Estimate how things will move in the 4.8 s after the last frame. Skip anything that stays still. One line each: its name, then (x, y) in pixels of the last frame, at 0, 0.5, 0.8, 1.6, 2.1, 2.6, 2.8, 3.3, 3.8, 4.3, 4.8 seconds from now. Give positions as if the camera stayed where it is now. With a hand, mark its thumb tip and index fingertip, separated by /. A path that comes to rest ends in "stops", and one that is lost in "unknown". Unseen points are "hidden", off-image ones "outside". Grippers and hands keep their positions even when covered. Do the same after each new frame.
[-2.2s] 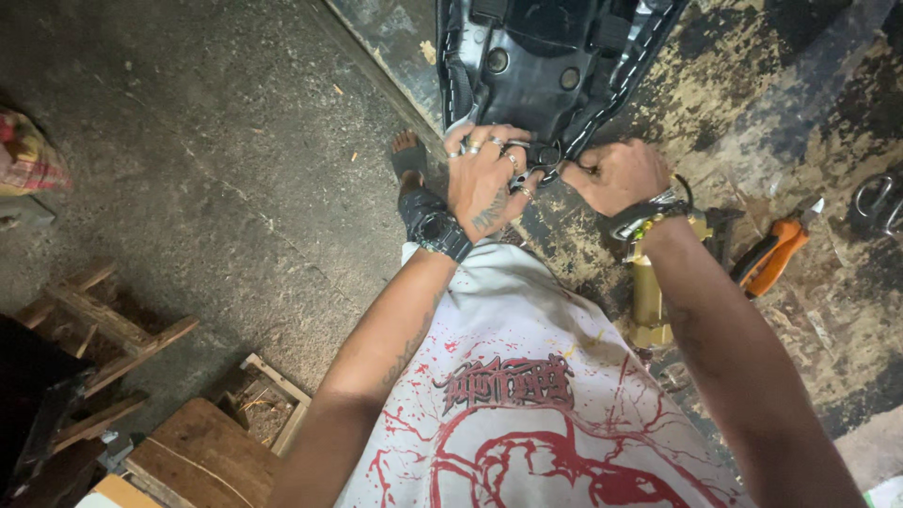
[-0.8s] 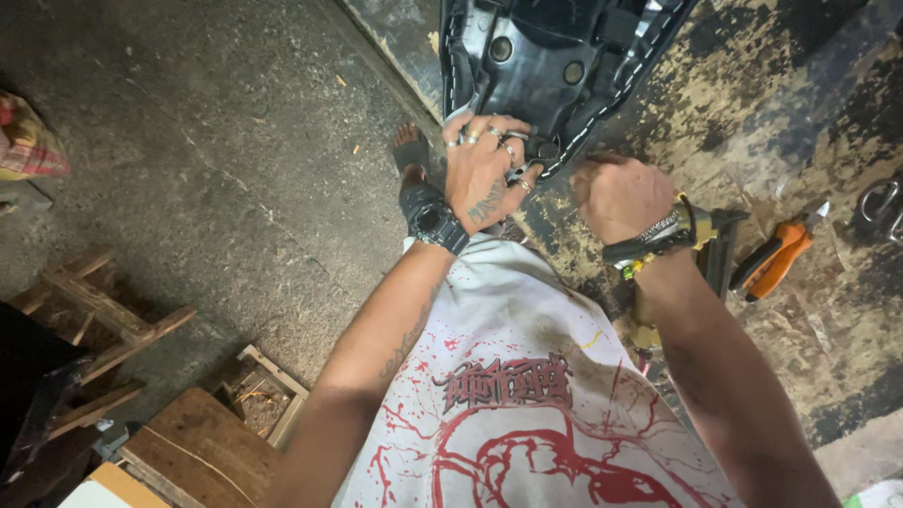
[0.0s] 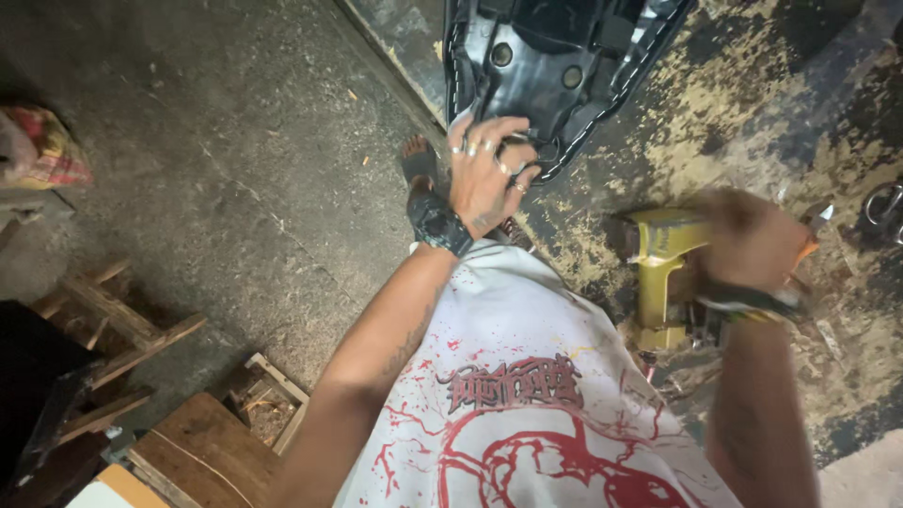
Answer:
orange-handled cutting pliers: (810, 243) (787, 244) (825, 235) (613, 175) (610, 179) (617, 180) (619, 180) (604, 187) (610, 147) (621, 166) (619, 173)
left hand: (528, 171)/(530, 156) (523, 168)/(516, 158) (530, 171)/(520, 157) (543, 176)/(536, 161) (540, 175)/(532, 159) (544, 172)/(533, 154) (543, 174)/(531, 156) (545, 174)/(534, 156) (556, 174)/(548, 156) (554, 172)/(550, 156) (543, 171)/(535, 154)
right hand: (714, 205)/(714, 202) (733, 265)/(756, 281) (800, 256)/(796, 259) (649, 204)/(657, 198) (638, 214)/(649, 206) (625, 206)/(634, 185) (639, 215)/(641, 192) (623, 218)/(638, 206) (639, 169)/(673, 153) (644, 195)/(646, 162) (633, 200)/(642, 182)

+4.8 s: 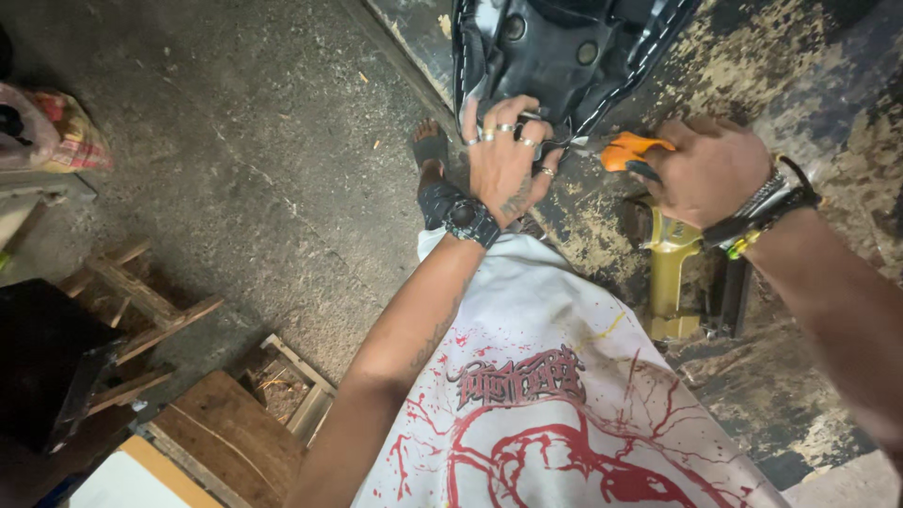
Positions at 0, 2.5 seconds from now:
orange-handled cutting pliers: (629, 152) (627, 219)
right hand: (647, 184)/(657, 165) (637, 272)/(630, 247)

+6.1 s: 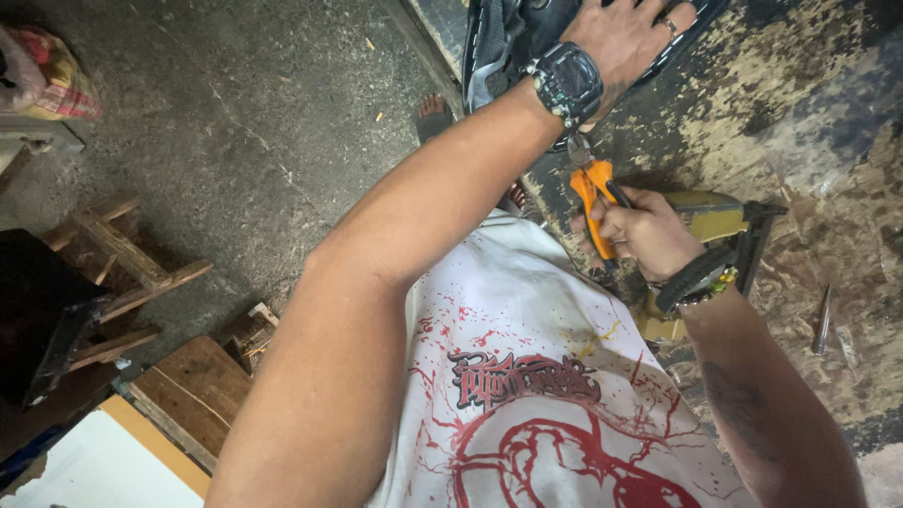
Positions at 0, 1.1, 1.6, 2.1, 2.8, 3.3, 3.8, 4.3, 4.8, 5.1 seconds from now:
black motorcycle seat: (567, 31) (560, 31) (558, 34) (547, 32) (548, 33) (552, 30) (573, 27) (595, 40) (622, 40) (620, 41)
orange-handled cutting pliers: (594, 188) (573, 246) (774, 215) (721, 235) (716, 234) (699, 226) (625, 172) (648, 159) (657, 157) (679, 179)
left hand: (650, 31)/outside (576, 122)/(672, 23) (563, 144)/(564, 134) (549, 149)/(555, 132) (563, 127)/(564, 122) (545, 103)/(569, 83) (560, 137)/(561, 92) (576, 138)/(583, 112) (596, 149)/(604, 122) (595, 148)/(603, 125)
right hand: (607, 220)/(593, 217) (565, 300)/(567, 283) (716, 262)/(720, 249) (676, 272)/(676, 262) (670, 269)/(672, 258) (659, 267)/(658, 253) (646, 195)/(620, 201) (695, 166)/(696, 199) (701, 162)/(713, 177) (752, 197)/(776, 180)

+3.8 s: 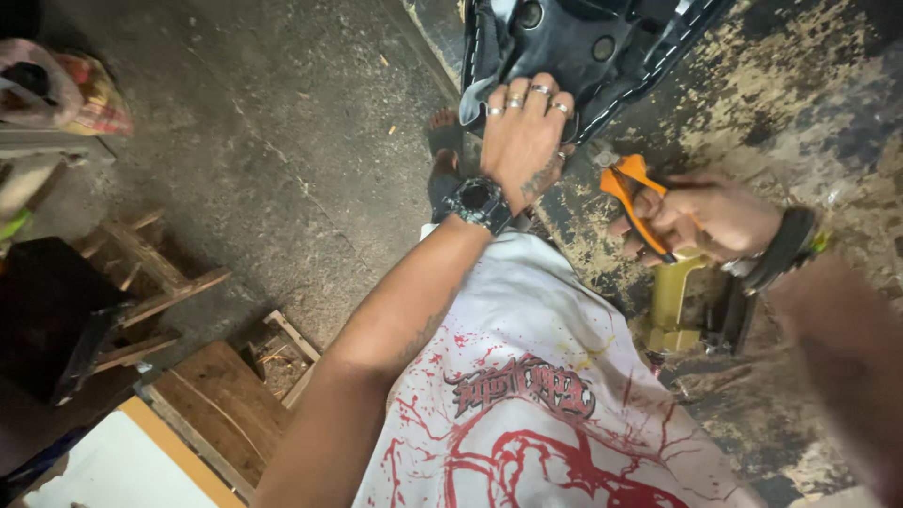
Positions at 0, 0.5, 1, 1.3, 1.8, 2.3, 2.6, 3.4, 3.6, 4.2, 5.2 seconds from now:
black motorcycle seat: (576, 42) (598, 55) (624, 54) (623, 55) (591, 70) (579, 85) (591, 88) (619, 85) (620, 90) (585, 61) (550, 85)
orange-handled cutting pliers: (628, 183) (652, 171) (663, 169) (685, 192) (865, 238) (798, 255) stops
yellow pneumatic staple gun: (686, 289) (686, 289) (686, 289) (686, 289) (686, 289) (704, 257) (674, 291) (595, 209) (598, 204) (694, 283) (668, 272)
left hand: (565, 149)/(564, 105) (580, 151)/(587, 124) (600, 161)/(608, 134) (599, 160)/(607, 137) (573, 189)/(558, 141) (566, 189)/(554, 153) (572, 203)/(564, 163) (592, 210)/(596, 174) (580, 209)/(603, 182) (541, 190)/(536, 144) (510, 144)/(516, 120)
right hand: (652, 207)/(628, 212) (704, 177)/(706, 211) (710, 173)/(723, 188) (762, 209)/(788, 192) (844, 273)/(901, 260) (669, 332)/(752, 298) (683, 392)/(691, 358) (628, 316)/(640, 286) (619, 315)/(636, 305) (670, 337)/(685, 322) (618, 275)/(694, 247)

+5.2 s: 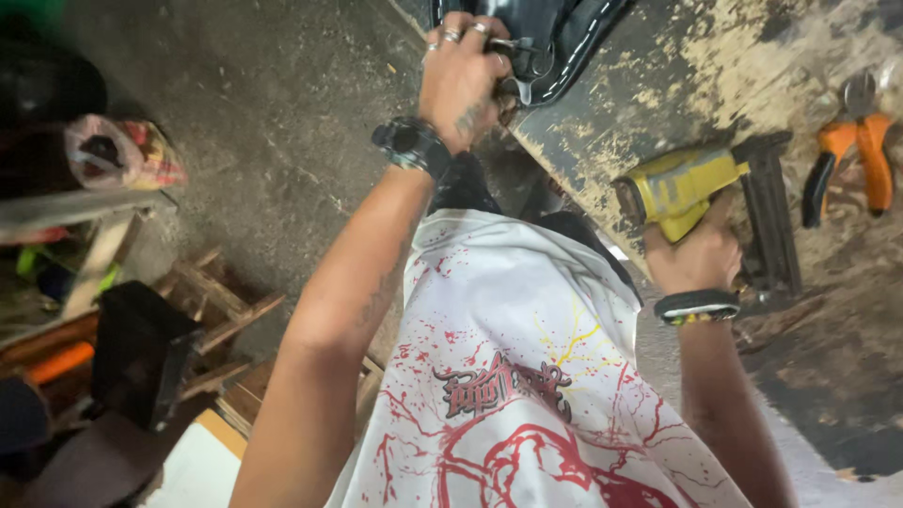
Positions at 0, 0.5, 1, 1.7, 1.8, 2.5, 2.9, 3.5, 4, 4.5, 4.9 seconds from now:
black motorcycle seat: (536, 31) (540, 66) (540, 67) (539, 69) (540, 65) (532, 36) (534, 14) (532, 37) (506, 69) (506, 65) (500, 35)
yellow pneumatic staple gun: (698, 200) (596, 258) (500, 237) (527, 215) (525, 209) (617, 250) (668, 215) stops
left hand: (507, 103)/(508, 77) (527, 104)/(518, 65) unknown
right hand: (654, 226)/(736, 179) (577, 272)/(617, 247) (472, 259)/(526, 224) (496, 230)/(530, 221) (538, 243)/(532, 216) (592, 271)/(630, 267) (887, 243)/(887, 239) (697, 268)/(688, 261) (506, 161)/(503, 178) (506, 157)/(504, 171) (493, 146)/(495, 150)

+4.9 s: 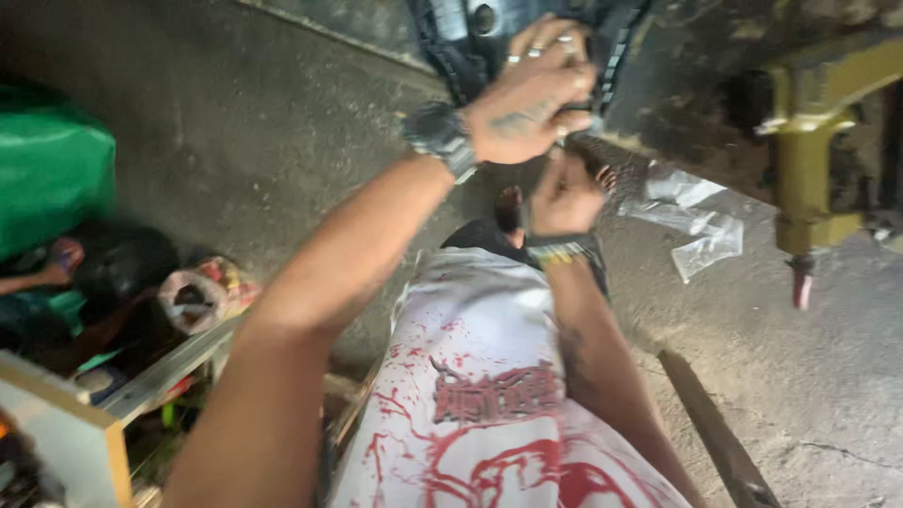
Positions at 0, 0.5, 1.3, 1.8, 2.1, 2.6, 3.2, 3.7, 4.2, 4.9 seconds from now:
black motorcycle seat: (525, 35) (530, 47) (538, 60) (535, 51) (535, 49) (521, 52) (519, 50) (528, 66) (528, 64) (526, 46)
yellow pneumatic staple gun: (825, 138) (825, 138) (825, 138) (825, 138) (825, 138) (825, 138) (818, 117) (740, 233) (585, 219) (579, 211)
thin metal staple pick: (560, 143) (561, 114) (555, 120) (550, 125) hidden hidden hidden hidden hidden hidden
left hand: (582, 123)/(578, 96) (576, 97)/(553, 79) (552, 108)/(540, 86) (553, 86)/(535, 76) (554, 94)/(537, 78) (557, 126)/(541, 96) (545, 112)/(535, 103) (553, 113)/(537, 108) (557, 111)/(547, 102) (548, 118)/(544, 102)
right hand: (556, 146)/(556, 148) (564, 105)/(543, 152) (566, 173)/(561, 183) (546, 128)/(550, 145) (454, 262)/(474, 258) (657, 222)/(651, 221) (785, 162)/(877, 116) (696, 256)/(786, 224) (549, 242)/(565, 211) (542, 224)/(577, 213)

